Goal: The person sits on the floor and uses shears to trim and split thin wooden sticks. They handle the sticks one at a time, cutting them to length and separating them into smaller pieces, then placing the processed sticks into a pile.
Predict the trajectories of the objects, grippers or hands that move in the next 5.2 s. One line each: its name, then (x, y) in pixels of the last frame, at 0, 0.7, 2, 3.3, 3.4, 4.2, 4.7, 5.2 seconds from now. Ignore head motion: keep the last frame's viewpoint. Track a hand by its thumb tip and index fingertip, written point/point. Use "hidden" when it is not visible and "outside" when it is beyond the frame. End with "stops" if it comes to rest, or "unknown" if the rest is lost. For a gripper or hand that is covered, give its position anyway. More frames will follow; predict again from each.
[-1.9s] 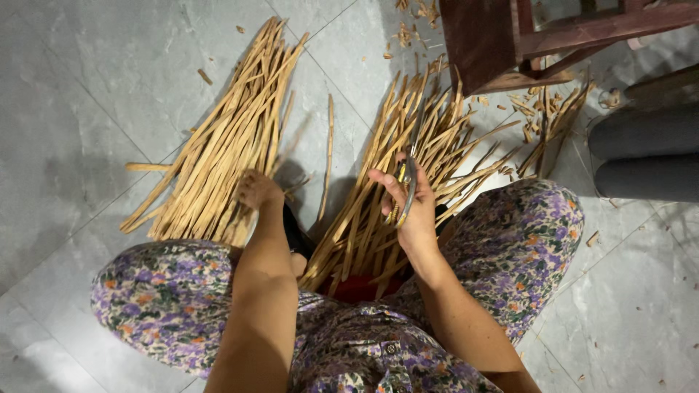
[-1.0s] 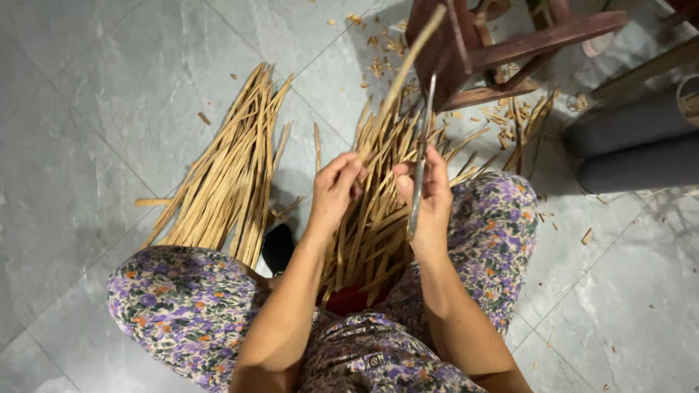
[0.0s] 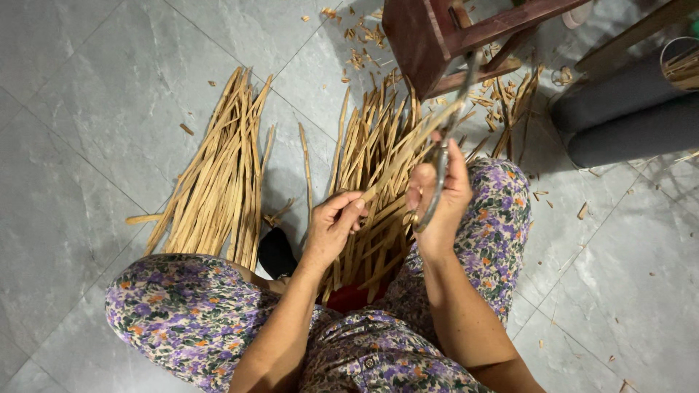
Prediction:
large metal shears: (446, 142) (465, 143) (427, 154) (398, 148) (400, 148) (428, 136) (438, 140) (422, 148)
thin tan stick: (380, 183) (335, 186) hidden hidden hidden hidden hidden hidden
small bunch of tan sticks: hidden hidden (277, 208) (317, 124) (329, 124) (365, 136) (367, 132) (383, 142)
left hand: (360, 202)/(366, 195) (330, 191)/(315, 185) (265, 206)/(265, 214) (314, 166)/(313, 169) (321, 174)/(320, 175) (338, 193)/(334, 193) (338, 194)/(333, 194) (342, 198)/(337, 195)
right hand: (423, 165)/(436, 137) (456, 158)/(457, 135) (421, 166)/(415, 151) (384, 173)/(391, 143) (384, 173)/(393, 142) (409, 158)/(417, 130) (412, 161)/(424, 137) (404, 161)/(412, 138)

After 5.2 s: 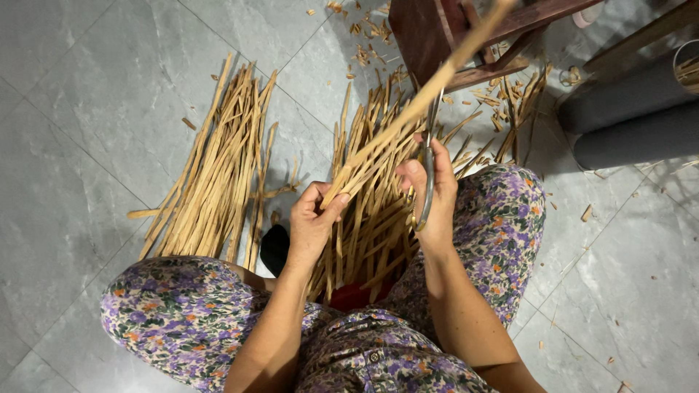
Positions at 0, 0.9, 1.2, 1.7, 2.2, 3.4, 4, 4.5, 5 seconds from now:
large metal shears: (428, 147) (473, 141) (467, 144) (440, 143) (406, 157) (434, 147) (442, 144) (418, 151) (483, 139)
small bunch of tan sticks: (388, 140) (400, 143) (411, 169) (388, 177) (363, 173) (348, 175) (347, 173) (379, 177) (380, 168)
left hand: (346, 196)/(341, 193) (349, 199)/(344, 198) (360, 211)/(355, 205) (357, 199)/(365, 201) (361, 197)/(361, 187) (348, 202)/(347, 194) (345, 201)/(345, 192) (377, 211)/(381, 201) (355, 202)/(360, 190)
right hand: (410, 160)/(418, 137) (439, 155)/(458, 132) (427, 157)/(453, 133) (402, 163)/(420, 135) (376, 175)/(390, 148) (413, 166)/(424, 140) (418, 162)/(425, 143) (382, 184)/(401, 144) (451, 150)/(471, 131)

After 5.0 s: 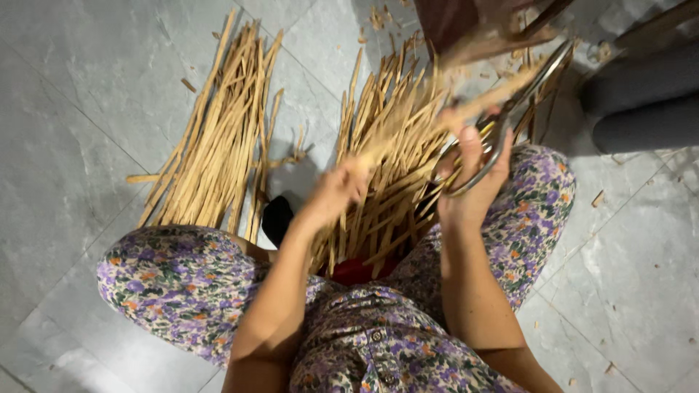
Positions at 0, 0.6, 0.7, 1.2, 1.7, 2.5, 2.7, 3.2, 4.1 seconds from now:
large metal shears: (505, 115) (491, 120) (487, 120) (465, 126) (446, 132) (443, 123) (431, 127) (446, 121) (458, 120)
small bunch of tan sticks: (388, 142) (383, 165) (383, 165) hidden hidden hidden hidden hidden hidden
pair of tan sticks: hidden hidden hidden hidden (290, 168) (331, 108) (337, 126) (363, 139) (377, 138)
left hand: (360, 176)/(366, 164) (365, 179)/(326, 161) (370, 179)/(331, 162) (311, 141)/(292, 141) (282, 176)/(272, 171) (336, 138)/(334, 128) (339, 159)/(336, 149) (354, 184)/(354, 174) (357, 186)/(358, 178)
right hand: (469, 125)/(491, 105) (463, 134)/(479, 114) (459, 135)/(476, 115) (440, 139)/(453, 120) (422, 147)/(435, 126) (419, 147)/(439, 116) (408, 149)/(425, 117) (420, 144)/(442, 113) (422, 142)/(445, 115)

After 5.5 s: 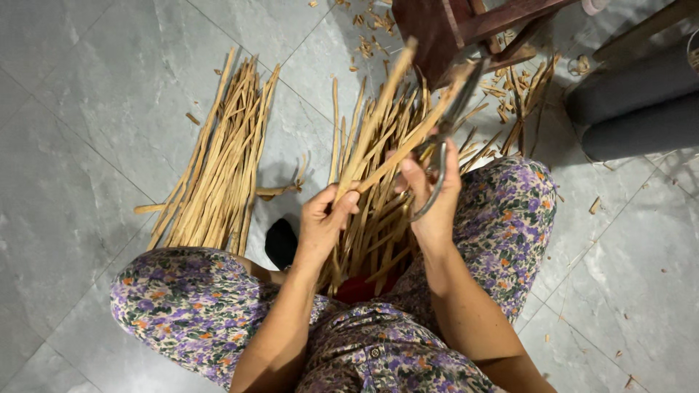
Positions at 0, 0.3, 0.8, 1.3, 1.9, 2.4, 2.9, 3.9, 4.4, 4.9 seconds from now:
large metal shears: (443, 133) (436, 144) (439, 140) (442, 140) (471, 141) (475, 138) (457, 145) (432, 156) (422, 151) (387, 161)
pair of tan sticks: (366, 164) (358, 163) (356, 164) (354, 169) (326, 152) (362, 153) hidden hidden hidden hidden
flat tan stick: hidden hidden hidden hidden hidden hidden hidden (261, 177) (288, 112) (337, 113)
left hand: (354, 195)/(358, 186) (343, 191)/(346, 180) (342, 194)/(345, 183) (345, 194)/(347, 182) (329, 169)/(331, 150) (382, 166)/(360, 139) (342, 164)/(328, 157) (271, 194)/(261, 200) (291, 129)/(298, 128) (343, 133)/(350, 122)
right hand: (404, 157)/(425, 128) (413, 165)/(427, 129) (416, 168)/(433, 132) (415, 166)/(431, 135) (450, 156)/(458, 129) (449, 154)/(462, 130) (435, 162)/(445, 138) (412, 171)/(417, 151) (401, 164)/(405, 142) (358, 178)/(371, 157)

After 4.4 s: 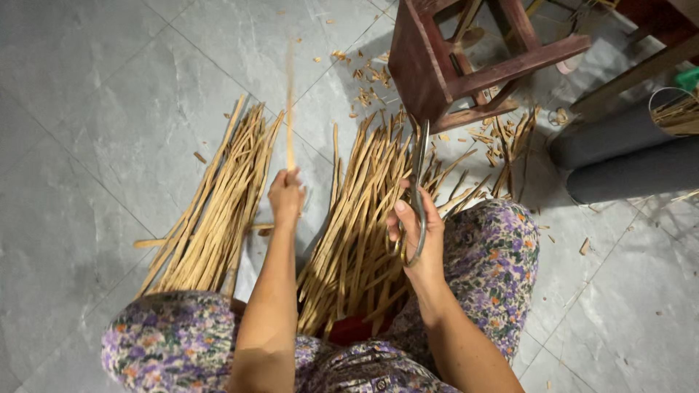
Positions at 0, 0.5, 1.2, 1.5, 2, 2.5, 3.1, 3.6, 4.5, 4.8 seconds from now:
large metal shears: (417, 191) (384, 200) (367, 216) (407, 197) (421, 192) (422, 192) (433, 186) (371, 218) (439, 196) (424, 200)
flat tan stick: (291, 153) (338, 155) (311, 159) (344, 200) (370, 220) (370, 220) (360, 206) (376, 161) (348, 223) hidden
left hand: (292, 168)/(299, 167) (343, 173)/(350, 164) (309, 163)/(315, 154) (339, 208)/(344, 198) (368, 228)/(369, 217) (369, 228)/(369, 215) (360, 216)/(362, 204) (355, 188)/(347, 161) (356, 226)/(344, 215) (286, 199)/(269, 196)
right hand: (398, 203)/(402, 182) (357, 216)/(370, 196) (347, 219)/(354, 201) (387, 222)/(399, 187) (400, 222)/(412, 186) (399, 220)/(413, 188) (408, 202)/(416, 183) (346, 235)/(354, 208) (415, 201)/(427, 185) (401, 210)/(413, 193)

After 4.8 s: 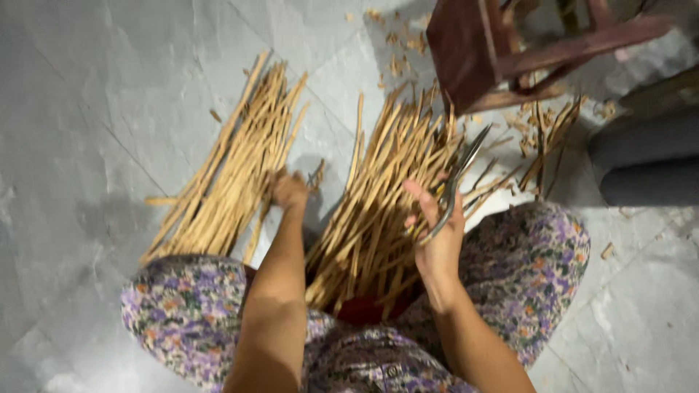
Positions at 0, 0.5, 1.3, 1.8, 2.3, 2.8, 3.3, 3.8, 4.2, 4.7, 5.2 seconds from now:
large metal shears: (451, 186) (438, 192) (443, 172) (434, 177) (410, 186) (447, 181) (455, 182) (489, 178) (494, 174) (486, 176) (469, 176)
flat tan stick: (275, 180) (283, 194) (386, 147) (428, 185) (380, 186) (406, 205) (419, 210) (431, 206) (404, 189) (363, 192) hidden
left hand: (300, 166)/(282, 161) (280, 201)/(260, 195) (375, 155)/(378, 154) (396, 213)/(397, 185) (373, 178)/(374, 168) (393, 204)/(397, 197) (407, 221)/(411, 209) (409, 231)/(408, 221) (399, 202)/(399, 194) (365, 204)/(344, 181) (357, 210)/(328, 193)
right hand: (425, 194)/(440, 177) (416, 198)/(428, 180) (422, 187)/(440, 160) (405, 195)/(431, 165) (389, 205)/(410, 171) (419, 208)/(441, 169) (428, 211)/(448, 170) (463, 196)/(474, 168) (470, 189)/(476, 167) (467, 190)/(471, 169) (451, 191)/(454, 171)

